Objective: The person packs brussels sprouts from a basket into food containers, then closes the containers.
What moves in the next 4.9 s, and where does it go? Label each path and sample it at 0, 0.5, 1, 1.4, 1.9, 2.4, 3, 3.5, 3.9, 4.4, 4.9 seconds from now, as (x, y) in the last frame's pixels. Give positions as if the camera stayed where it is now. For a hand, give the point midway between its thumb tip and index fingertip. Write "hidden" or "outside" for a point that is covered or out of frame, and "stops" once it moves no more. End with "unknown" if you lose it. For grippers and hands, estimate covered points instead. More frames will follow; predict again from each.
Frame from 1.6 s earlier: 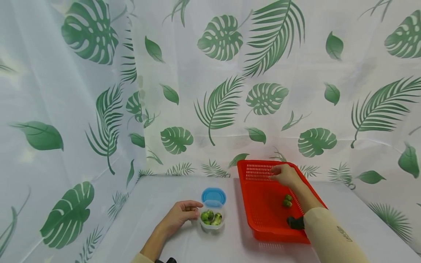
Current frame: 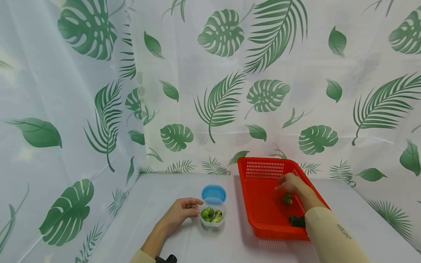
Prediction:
small green brussels sprout: (288, 195) (288, 195) (288, 195) (288, 195) (285, 196) (280, 195) (279, 196) (279, 196) (278, 197) (278, 198) (276, 195)
right hand: (284, 185) (285, 188) (283, 189) (283, 188) (281, 187) (282, 190) (285, 194) (284, 194) (283, 195) stops

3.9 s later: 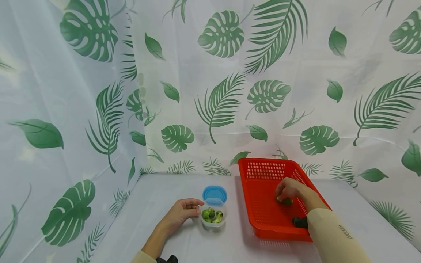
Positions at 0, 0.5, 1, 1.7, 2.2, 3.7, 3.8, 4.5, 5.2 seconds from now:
small green brussels sprout: (279, 198) (279, 199) (277, 195) (276, 190) (274, 185) (236, 165) (233, 165) (222, 170) (216, 178)
right hand: (284, 196) (283, 197) (282, 195) (280, 189) (277, 184) (241, 164) (239, 164) (228, 169) (222, 176)

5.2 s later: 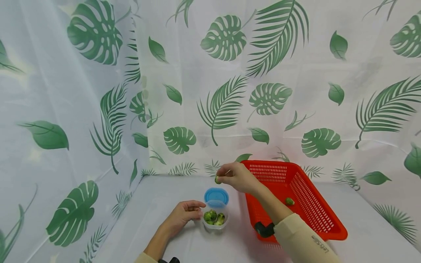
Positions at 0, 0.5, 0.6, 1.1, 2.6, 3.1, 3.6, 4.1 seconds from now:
small green brussels sprout: (218, 180) (216, 184) (216, 186) (218, 187) (218, 210) (220, 215) stops
right hand: (224, 178) (221, 182) (221, 184) (223, 185) (223, 209) (224, 214) stops

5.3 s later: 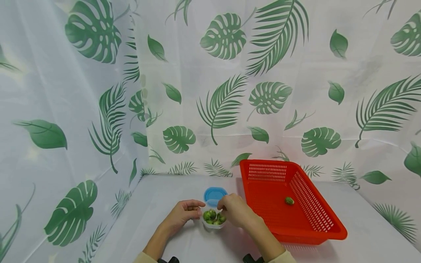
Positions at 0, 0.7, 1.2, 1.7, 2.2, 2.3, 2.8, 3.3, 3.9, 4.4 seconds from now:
right hand: (226, 211) (224, 200) (222, 191) (223, 182) (226, 174) (227, 172) (234, 164) (244, 162) (254, 160) (260, 161)

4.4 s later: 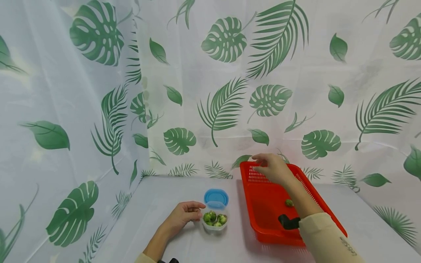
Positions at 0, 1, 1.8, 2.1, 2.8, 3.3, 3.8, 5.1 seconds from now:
green brussels sprout: (289, 203) (289, 203) (289, 203) (289, 203) (289, 203) (289, 203) (286, 205) (280, 205)
right hand: (260, 163) (268, 171) (275, 180) (277, 183) (284, 192) (285, 197) (283, 201) (285, 203)

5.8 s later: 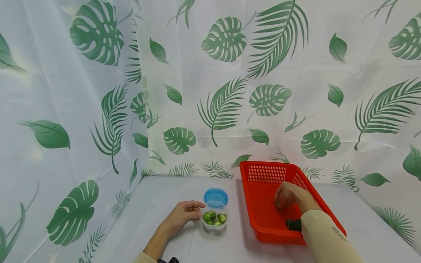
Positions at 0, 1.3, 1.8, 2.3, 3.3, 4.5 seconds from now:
green brussels sprout: (278, 202) (270, 183) (257, 172) (246, 167) (227, 173) (219, 184)
right hand: (283, 202) (273, 181) (261, 170) (249, 167) (231, 173) (222, 185)

